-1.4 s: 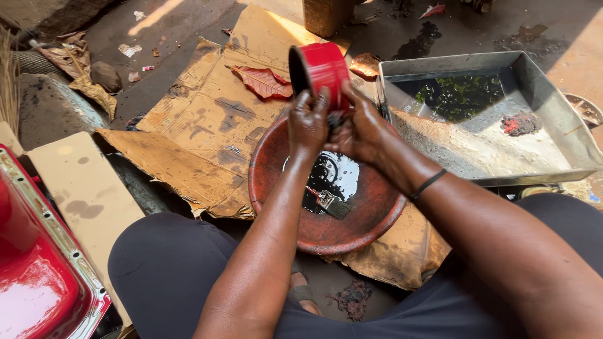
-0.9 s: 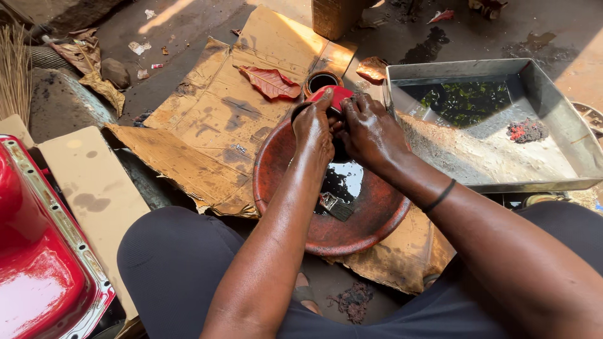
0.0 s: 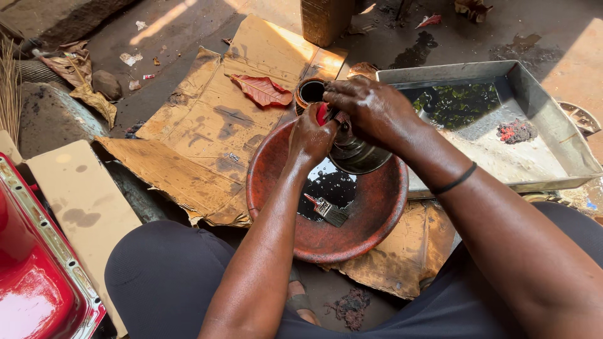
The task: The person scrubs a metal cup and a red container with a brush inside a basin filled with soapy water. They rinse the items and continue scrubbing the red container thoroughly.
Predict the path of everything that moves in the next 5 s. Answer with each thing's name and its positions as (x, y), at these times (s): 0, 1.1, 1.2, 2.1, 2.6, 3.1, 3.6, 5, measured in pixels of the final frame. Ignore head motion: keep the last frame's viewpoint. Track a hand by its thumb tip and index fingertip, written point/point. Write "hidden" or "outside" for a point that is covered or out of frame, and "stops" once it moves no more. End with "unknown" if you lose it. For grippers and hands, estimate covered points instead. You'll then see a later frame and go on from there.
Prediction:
red metal cup-shaped container: (351, 139) (345, 113) (336, 101) (329, 88) (334, 97) (340, 122) (337, 105) (354, 114)
dark scrubbing rag: hidden (375, 79) (375, 93) (355, 121) (341, 95) (329, 131) (324, 126) (339, 92)
left hand: (337, 120)/(325, 106) (317, 109)/(311, 108) (311, 109)/(301, 107) (305, 98)/(296, 109) (305, 93)/(302, 108) (320, 113)/(311, 116) (310, 111)/(305, 108) (326, 115)/(326, 119)
right hand: (349, 113)/(331, 95) (377, 84)/(370, 80) (368, 89)/(368, 94) (356, 108)/(344, 121) (347, 107)/(348, 85) (348, 146)/(330, 123) (342, 141)/(322, 117) (342, 104)/(341, 96)

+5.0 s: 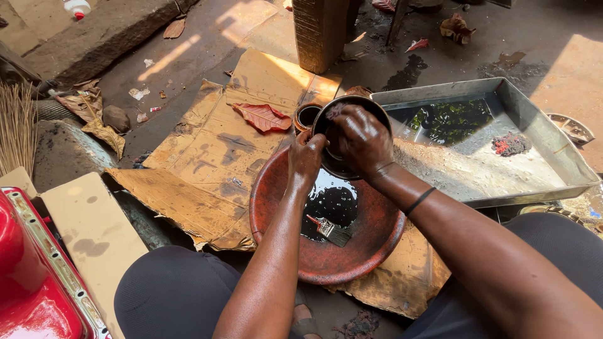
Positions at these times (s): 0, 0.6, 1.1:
left hand: (323, 138)/(324, 141) (325, 139)/(312, 130) (333, 145)/(320, 128)
right hand: (338, 127)/(337, 119) (345, 137)/(349, 122) (345, 138)/(336, 126)

